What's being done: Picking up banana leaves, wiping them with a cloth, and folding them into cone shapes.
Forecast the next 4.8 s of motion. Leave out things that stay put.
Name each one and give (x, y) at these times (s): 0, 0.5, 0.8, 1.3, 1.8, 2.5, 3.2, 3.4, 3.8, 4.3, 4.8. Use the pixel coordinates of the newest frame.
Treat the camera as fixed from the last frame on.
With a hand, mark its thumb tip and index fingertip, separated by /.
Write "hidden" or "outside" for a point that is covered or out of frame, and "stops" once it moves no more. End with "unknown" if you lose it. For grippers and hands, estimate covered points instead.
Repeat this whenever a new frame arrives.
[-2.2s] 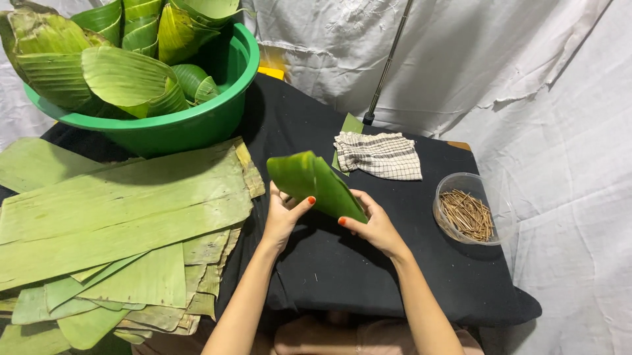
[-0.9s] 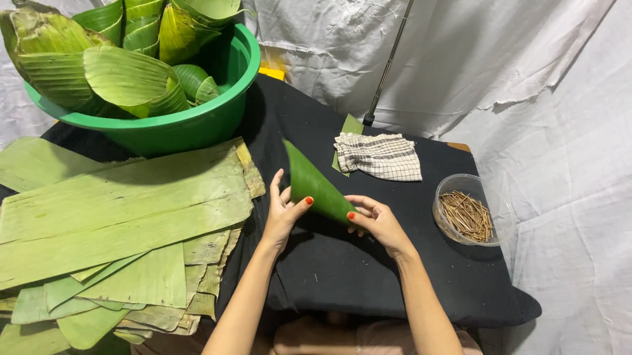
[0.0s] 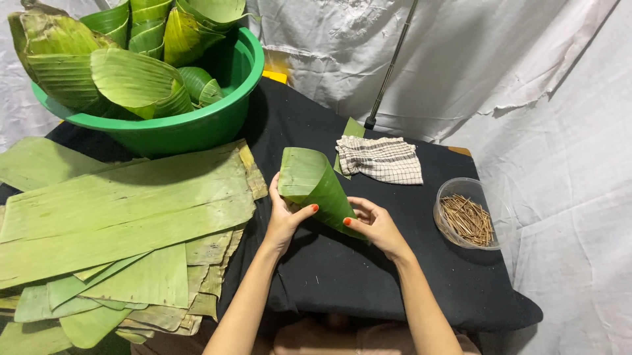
banana leaf cone: (316, 187) (309, 181) (268, 162) (162, 121) (73, 39) (89, 22) (138, 72) (131, 79) stops
long split banana leaf: (126, 212) (126, 212) (126, 212) (126, 212) (126, 212) (126, 212) (126, 212) (126, 212) (133, 221) (150, 216) (151, 205)
left hand: (320, 209)/(281, 173) (309, 206)/(284, 176) (270, 187)/(230, 159) (174, 155)/(114, 121) (105, 90)/(30, 53) (109, 85)/(53, 55) (152, 123)/(136, 88) (126, 145)/(103, 110) (27, 239)/(1, 223) (48, 251)/(15, 254) outside/(1, 243)
right hand: (343, 221)/(346, 198) (338, 214)/(334, 193) (303, 198)/(296, 177) (215, 166)/(207, 140) (140, 102)/(131, 62) (141, 89)/(132, 43) (165, 116)/(161, 85) (167, 115)/(162, 81) (222, 177)/(212, 166) (234, 194)/(256, 165) (278, 161)/(280, 156)

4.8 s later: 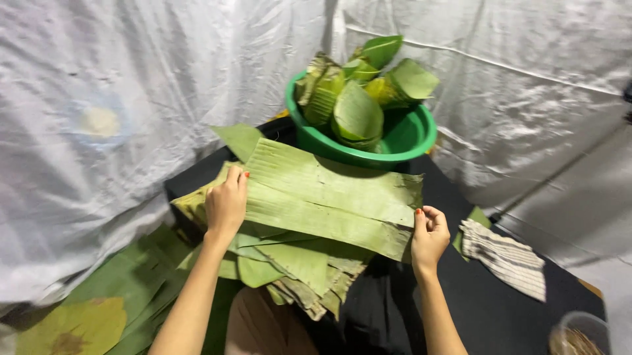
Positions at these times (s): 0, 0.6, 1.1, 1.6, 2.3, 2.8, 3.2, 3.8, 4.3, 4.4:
long split banana leaf: (331, 199) (461, 277) (463, 316) (466, 305) (474, 299) (486, 310) (476, 308) stops
checkered cloth: (504, 256) (504, 256) (504, 256) (504, 256) (559, 231) (460, 294) (503, 316) (521, 344) (513, 330) (526, 344)
left hand: (246, 175)/(240, 181) (376, 216)/(369, 218) (386, 266)/(392, 242) (411, 286)/(406, 258) (404, 275)/(403, 252) (404, 276)/(406, 254) (404, 274)/(403, 252) stops
right hand: (421, 211)/(423, 207) (565, 330)/(567, 326) outside (528, 337)/(532, 322) (559, 264)/(575, 245) (428, 285)/(432, 263) (468, 291)/(485, 278) (485, 315)/(509, 307) (481, 297)/(500, 287) (496, 310)/(519, 303)

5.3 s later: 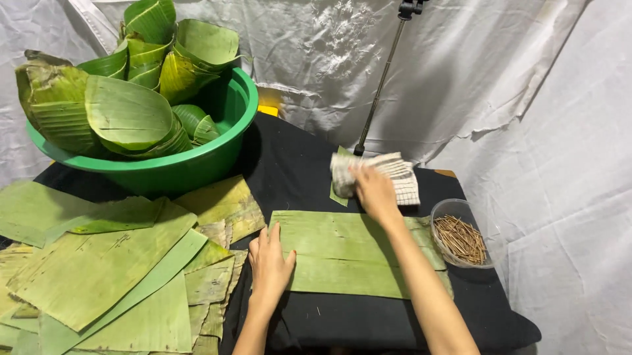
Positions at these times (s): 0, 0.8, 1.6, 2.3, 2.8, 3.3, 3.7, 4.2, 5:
long split banana leaf: (355, 253) (330, 213) (338, 256) (336, 256) (344, 258) (347, 257) (341, 257) (344, 259) (336, 258)
checkered cloth: (375, 177) (372, 192) (372, 192) (375, 153) (333, 254) (328, 256) (381, 265) (348, 260) (367, 260)
left hand: (291, 254)/(276, 225) (246, 218)/(253, 209) (261, 237)/(259, 213) (268, 244)/(254, 207) (269, 238)/(261, 211) stops
right hand: (358, 185)/(353, 167) (404, 213)/(401, 213) (364, 267)/(357, 259) (382, 175)/(390, 152) (299, 263)/(305, 231) (294, 258)/(305, 230) (349, 256)/(365, 232) (318, 257)/(328, 227) (360, 256)/(362, 238)

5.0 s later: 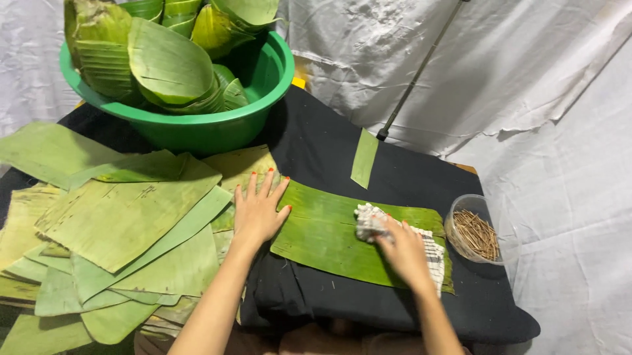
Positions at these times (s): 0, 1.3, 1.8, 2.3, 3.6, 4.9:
long split banana leaf: (354, 239) (352, 247) (383, 186) (359, 222) (359, 230) (350, 231)
checkered cloth: (400, 242) (396, 175) stops
left hand: (289, 206)/(286, 181) (294, 210)/(294, 194) (295, 191)/(302, 189) (295, 217)/(274, 198) (326, 222)/(309, 214) (280, 278)/(307, 250)
right hand: (376, 240)/(380, 223) (389, 230)/(392, 223) (423, 232)/(425, 227) (397, 232)/(392, 227) (407, 223)/(403, 227) (408, 203)/(431, 193)

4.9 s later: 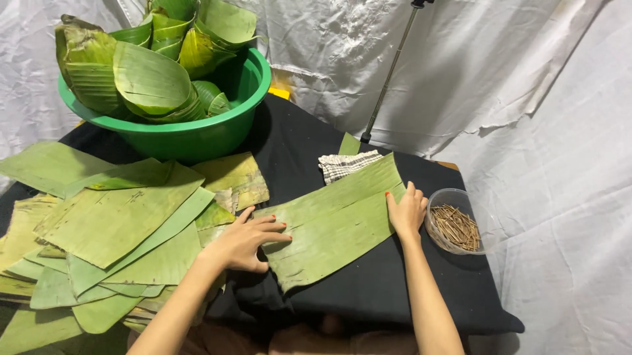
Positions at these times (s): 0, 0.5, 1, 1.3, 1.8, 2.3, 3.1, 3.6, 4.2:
long split banana leaf: (331, 223) (354, 193) (348, 185) (345, 195) (347, 185) (336, 176) (332, 182) (337, 175) (337, 181)
left hand: (263, 266)/(288, 240) (303, 200)/(294, 208) (323, 165)/(318, 173) (324, 174)/(318, 180) (322, 120)/(326, 155) (322, 179)/(324, 194) (317, 180)/(327, 192) (326, 196)/(330, 191) (321, 203)/(322, 197)
right hand: (388, 195)/(410, 185) (395, 179)/(404, 175) (342, 209)/(343, 207) (351, 216)/(365, 172) (351, 219)/(360, 172) (340, 219)/(349, 181) (339, 214)/(349, 180) (335, 222)/(343, 198) (346, 218)/(346, 211)

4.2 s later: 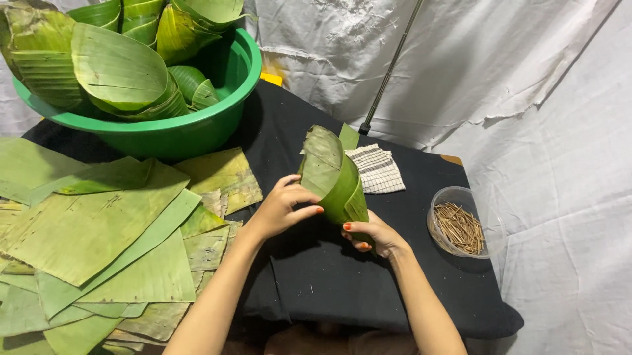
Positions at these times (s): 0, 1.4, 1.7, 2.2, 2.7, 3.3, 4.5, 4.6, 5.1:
long split banana leaf: (336, 183) (319, 189) (317, 188) (356, 185) (459, 194) (448, 191) stops
left hand: (319, 209)/(320, 202) (325, 198)/(327, 188) (323, 200)/(325, 188) (362, 205)/(364, 188) (461, 208)/(460, 194) (446, 205)/(442, 195) (445, 206)/(437, 191) stops
right hand: (346, 224)/(345, 215) (354, 211)/(347, 194) (353, 209)/(348, 193) (392, 214)/(389, 192) (506, 223)/(505, 205) (503, 232)/(499, 228) (482, 224)/(484, 232) (485, 224)/(487, 233) (469, 217)/(474, 224)

